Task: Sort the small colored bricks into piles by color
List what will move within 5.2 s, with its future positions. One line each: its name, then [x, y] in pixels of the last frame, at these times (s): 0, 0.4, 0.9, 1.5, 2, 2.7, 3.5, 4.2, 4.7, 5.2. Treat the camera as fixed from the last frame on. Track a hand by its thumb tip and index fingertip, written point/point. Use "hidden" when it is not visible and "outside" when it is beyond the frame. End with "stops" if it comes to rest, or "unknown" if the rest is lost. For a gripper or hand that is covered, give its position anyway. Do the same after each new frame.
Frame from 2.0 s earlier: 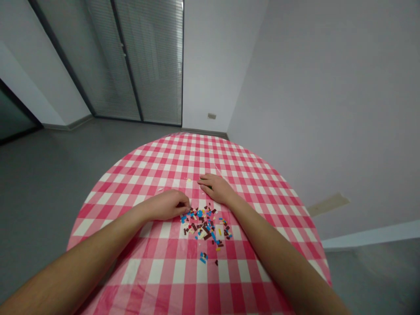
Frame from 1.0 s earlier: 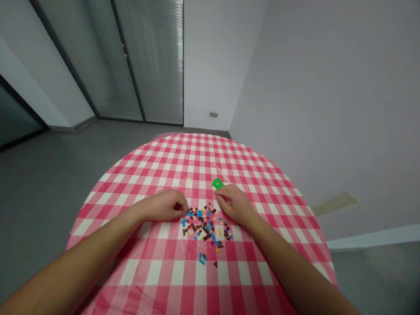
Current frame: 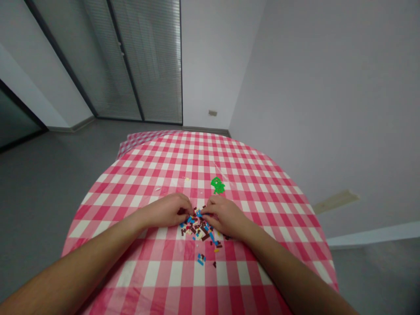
left hand: [186, 216]/[194, 221] [187, 223]/[195, 226] [189, 218]/[193, 223] [189, 219]/[194, 221] [185, 217]/[194, 222] [186, 215]/[191, 220] [201, 217]/[202, 219] [196, 205]/[197, 208] [183, 191]/[179, 194] [190, 194]/[189, 196]
right hand: [203, 218]/[201, 217] [207, 218]/[202, 218] [203, 214]/[203, 216] [204, 223]/[202, 222] [201, 221]/[198, 221] [199, 221]/[194, 217] [213, 206]/[207, 204] [216, 223]/[210, 227] [218, 235]/[215, 238] [212, 220]/[209, 219]

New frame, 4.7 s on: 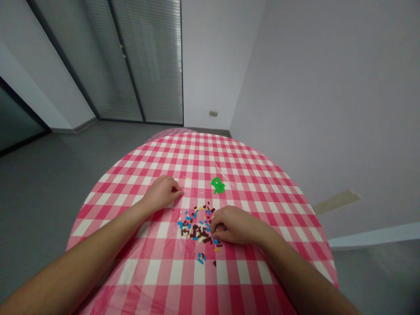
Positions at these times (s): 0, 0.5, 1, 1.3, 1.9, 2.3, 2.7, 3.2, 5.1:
small blue brick: hidden [210, 218] [201, 206] [182, 193] stops
small blue brick: hidden hidden hidden hidden hidden [200, 213] [205, 203] [205, 203] [184, 195]
left hand: [183, 191]/[179, 194] [190, 194]/[189, 196] [197, 207]/[202, 205] [175, 182]/[181, 181] [173, 190]/[172, 192] [180, 193]/[182, 194] [181, 197]/[186, 195] [181, 196]/[186, 197] [175, 195]/[181, 195]
right hand: [218, 234]/[215, 238] [212, 220]/[209, 219] [204, 208]/[210, 204] [202, 211]/[198, 213] [201, 220]/[199, 222] [204, 213]/[202, 215] [208, 205]/[210, 206] [208, 204]/[210, 205] [199, 222]/[198, 220]

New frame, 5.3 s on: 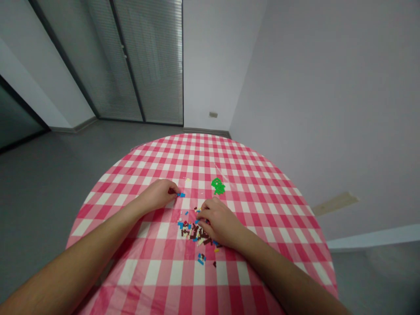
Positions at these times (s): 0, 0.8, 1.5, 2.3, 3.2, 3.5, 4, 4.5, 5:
left hand: [177, 195]/[181, 197] [181, 196]/[181, 199] [186, 201]/[187, 206] [190, 212]/[188, 219] [179, 189]/[176, 192] [175, 193]/[173, 196] [177, 194]/[181, 196] [196, 213]/[199, 216] [197, 211]/[199, 214]
right hand: [199, 222]/[199, 222] [195, 223]/[198, 224] [200, 223]/[203, 226] [205, 226]/[202, 229] [205, 213]/[206, 215] [208, 220]/[206, 224] [219, 203]/[213, 200] [198, 184]/[194, 186] [204, 187]/[198, 187]

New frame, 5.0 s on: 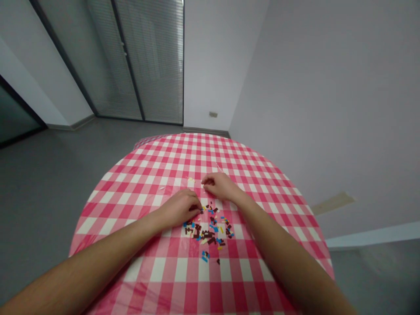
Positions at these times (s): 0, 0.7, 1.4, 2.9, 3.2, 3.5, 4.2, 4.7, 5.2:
small cream brick: hidden [199, 207] [194, 180] [191, 181] [191, 181] [191, 181] hidden hidden hidden
small cream brick: hidden hidden hidden hidden [207, 207] [209, 206] [195, 182] [192, 181] hidden
left hand: [200, 210]/[202, 213] [195, 209]/[197, 215] [193, 199]/[191, 202] [193, 211]/[198, 216] [200, 219]/[201, 223] [199, 219]/[202, 224] [183, 183]/[183, 187] [184, 180]/[186, 184] [182, 180]/[186, 180]
right hand: [206, 187]/[201, 186] [205, 207]/[202, 213] [198, 182]/[195, 185] [202, 184]/[196, 184] [217, 204]/[209, 209] [216, 206]/[210, 209] [198, 183]/[197, 185] [207, 204]/[201, 207] [207, 211]/[206, 215]

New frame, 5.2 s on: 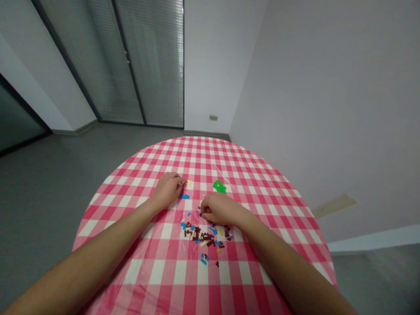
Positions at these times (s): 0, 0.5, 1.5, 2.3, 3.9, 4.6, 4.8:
small cream brick: hidden hidden hidden hidden [198, 224] [194, 186] [194, 184]
left hand: [182, 183]/[186, 183] [182, 183]/[186, 186] [196, 215]/[207, 218] [193, 208]/[202, 212] [174, 219]/[178, 226] [183, 197]/[185, 202] [183, 183]/[183, 187]
right hand: [207, 213]/[206, 217] [199, 183]/[198, 185] [228, 217]/[222, 221] [220, 218]/[218, 223] [204, 223]/[204, 227] [196, 190]/[194, 191] [195, 221]/[191, 225]

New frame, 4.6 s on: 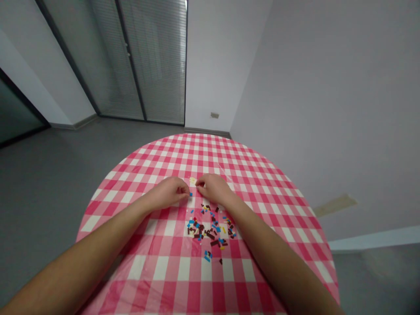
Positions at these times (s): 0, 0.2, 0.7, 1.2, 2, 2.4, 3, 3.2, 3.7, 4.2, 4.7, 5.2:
left hand: [185, 195]/[188, 199] [186, 181]/[185, 185] [186, 182]/[188, 185] [182, 185]/[187, 185] [182, 186]/[188, 188] [189, 195]/[194, 198] [195, 220]/[199, 231] [200, 232]/[197, 242] [201, 235]/[197, 243] [185, 179]/[185, 180] [185, 179]/[188, 183] [185, 180]/[190, 177]
right hand: [199, 188]/[196, 189] [198, 219]/[194, 223] [193, 228]/[193, 230] [201, 183]/[200, 185] [213, 211]/[209, 215] [233, 218]/[229, 222] [224, 222]/[221, 228] [227, 222]/[223, 228] [240, 231]/[232, 236] [236, 232]/[231, 238] [237, 230]/[228, 234] [237, 234]/[229, 239]

